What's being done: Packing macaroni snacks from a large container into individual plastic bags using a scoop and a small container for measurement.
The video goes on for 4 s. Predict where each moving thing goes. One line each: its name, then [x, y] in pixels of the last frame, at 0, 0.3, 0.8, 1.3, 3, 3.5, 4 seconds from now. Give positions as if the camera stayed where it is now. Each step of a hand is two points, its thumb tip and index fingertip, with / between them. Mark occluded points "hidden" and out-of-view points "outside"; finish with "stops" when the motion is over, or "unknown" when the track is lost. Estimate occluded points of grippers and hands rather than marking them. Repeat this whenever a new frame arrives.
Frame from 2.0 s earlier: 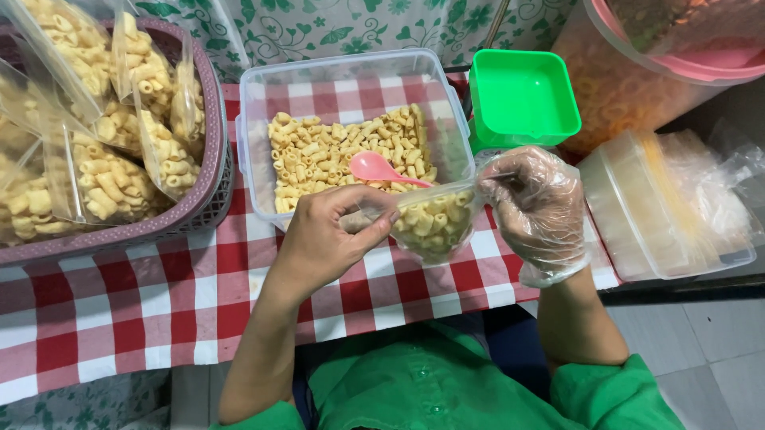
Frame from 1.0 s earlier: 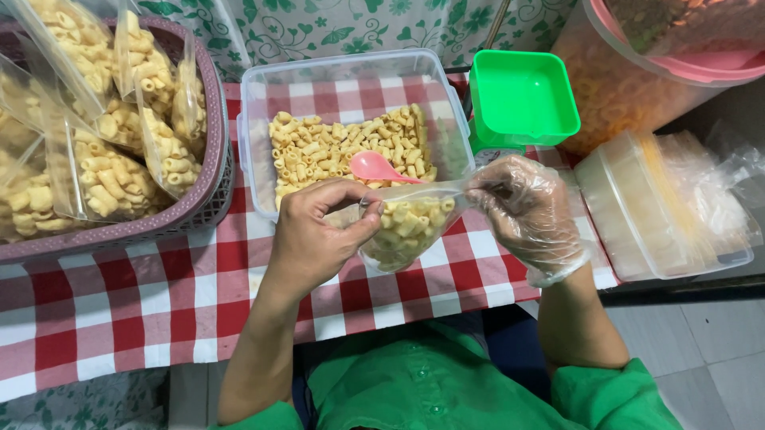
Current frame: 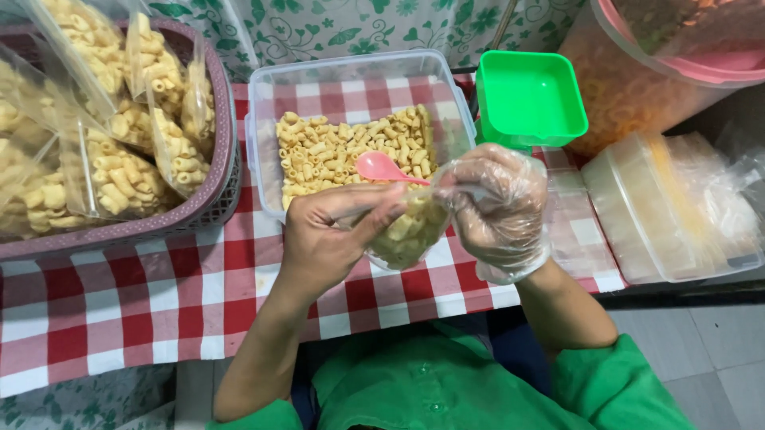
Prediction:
clear plastic bag filled with macaroni: [404, 225] [356, 207] [261, 186] [222, 213] hidden outside outside
left hand: [401, 210]/[401, 197] [322, 188]/[337, 174] [209, 166]/[223, 167] [207, 186]/[193, 180] unknown
right hand: [431, 180]/[436, 189] [362, 137]/[366, 133] [259, 145]/[249, 143] [230, 174]/[223, 161] unknown

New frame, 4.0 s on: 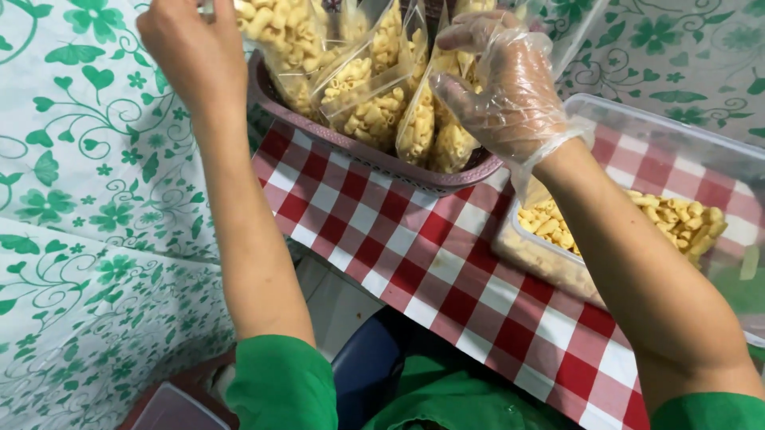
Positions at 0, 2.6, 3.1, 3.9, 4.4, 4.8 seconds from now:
left hand: outside/[218, 6] [383, 44]/[377, 93] [648, 234]/[662, 179] [654, 246]/[635, 188] stops
right hand: [439, 78]/[443, 46] [552, 167]/[567, 129] [676, 248]/[717, 221] [652, 245]/[680, 230] stops

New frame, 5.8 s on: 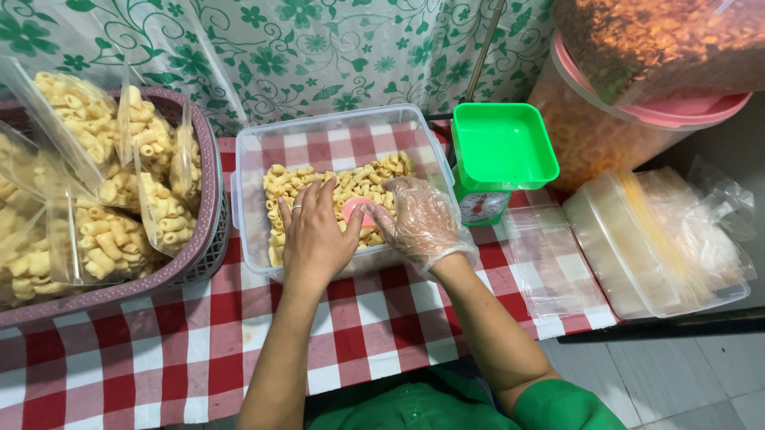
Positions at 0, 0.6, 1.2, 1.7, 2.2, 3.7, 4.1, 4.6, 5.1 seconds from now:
empty clear zip bag: [552, 259] [552, 259] [552, 259] [552, 259] [552, 259] [552, 259] [557, 259] [604, 268] [557, 268]
left hand: [364, 209]/[333, 184] [362, 210]/[332, 185] [362, 209]/[334, 184] [356, 206]/[345, 190] [444, 213]/[441, 195] [538, 297]/[534, 299] [549, 273]/[548, 272] [594, 306]/[586, 305] [509, 354]/[506, 352]
right hand: [372, 207]/[385, 186] [373, 208]/[384, 186] [371, 206]/[383, 183] [411, 211]/[408, 201] [653, 230]/[645, 221] [640, 247]/[640, 244] [652, 250]/[655, 248] [659, 251]/[676, 244] [601, 259]/[581, 238]

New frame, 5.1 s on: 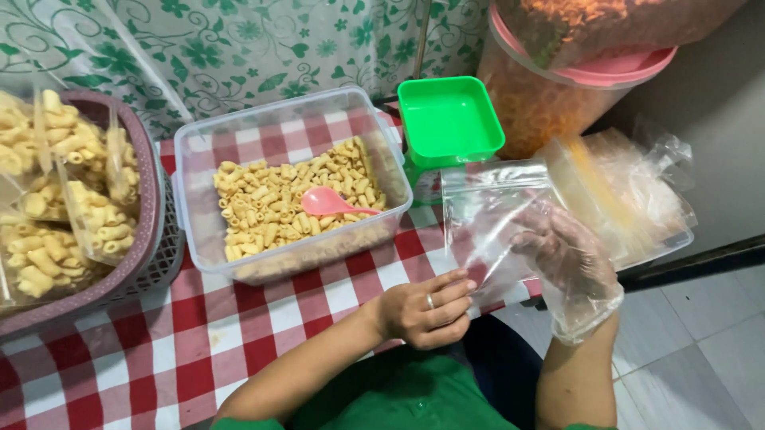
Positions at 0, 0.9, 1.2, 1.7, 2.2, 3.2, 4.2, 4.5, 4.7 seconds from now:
empty clear zip bag: [500, 229] [363, 236] [351, 225] [262, 221] [267, 231] [263, 227] [267, 231] [263, 232] [260, 227]
left hand: [466, 320]/[465, 319] [440, 290]/[335, 187] [434, 278]/[339, 159] [417, 271]/[358, 199] [417, 276]/[365, 206] [403, 260]/[367, 193] [414, 268]/[383, 207] [412, 261]/[383, 208] [420, 293]/[372, 201]
right hand: [551, 219]/[533, 202] [410, 271]/[416, 229] [414, 314]/[419, 223] [393, 233]/[381, 218] [380, 239]/[378, 229] [381, 242]/[369, 232] [379, 237]/[373, 240] [374, 243]/[373, 239] [384, 229]/[379, 218]

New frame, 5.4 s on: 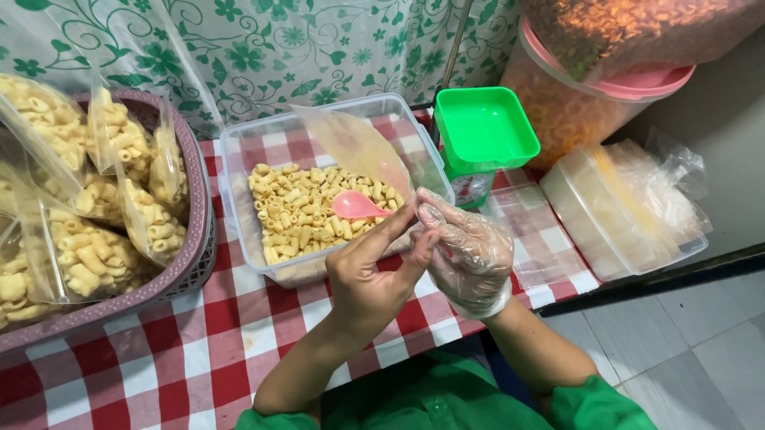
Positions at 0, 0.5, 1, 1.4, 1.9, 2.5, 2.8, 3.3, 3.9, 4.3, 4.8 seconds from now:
empty clear zip bag: [365, 155] [372, 159] [372, 158] [366, 157] [350, 170] [348, 169] [352, 176] [340, 176] [372, 183] [384, 185] [380, 191]
left hand: [437, 238]/[416, 203] [427, 237]/[422, 206] [418, 230]/[421, 204] [415, 227]/[420, 213] [419, 227]/[415, 216] [379, 211]/[378, 211] [375, 210]/[373, 221] [406, 226]/[396, 236] [432, 239]/[419, 231] [338, 184]/[279, 141] [308, 170]/[259, 149]
right hand: [421, 217]/[422, 198] [421, 236]/[425, 220] [421, 233]/[425, 211] [421, 224]/[422, 194] [420, 208]/[418, 182] [391, 226]/[405, 227] [401, 215]/[394, 229] [403, 203]/[398, 178] [407, 203]/[422, 176] [405, 212]/[418, 190] [405, 220]/[416, 196]

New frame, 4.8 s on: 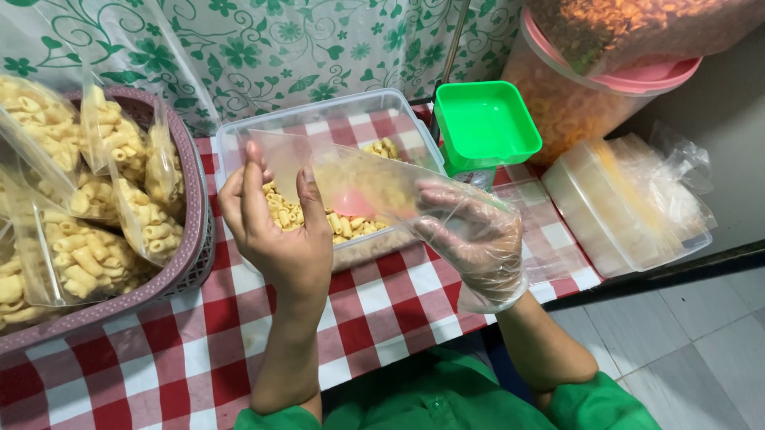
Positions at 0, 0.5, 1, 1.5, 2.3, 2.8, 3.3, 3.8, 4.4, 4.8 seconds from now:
empty clear zip bag: [380, 191] [384, 192] [400, 202] [387, 199] [388, 197] [381, 205] [382, 206] [397, 215] [406, 165] [407, 175]
left hand: [306, 169]/[255, 149] [301, 175]/[291, 179] [305, 183]/[298, 191] [300, 185]/[289, 193] [307, 196]/[293, 206] [278, 181]/[268, 194] [275, 192]/[266, 206] [300, 219]/[292, 226] [313, 168]/[307, 156] [309, 174]/[309, 179]
right hand: [406, 220]/[417, 196] [410, 224]/[422, 191] [442, 233]/[449, 187] [424, 227]/[428, 200] [414, 219]/[427, 177] [416, 259]/[427, 179] [417, 274]/[429, 184] [452, 264]/[455, 174] [472, 227]/[490, 147] [464, 226]/[470, 161]

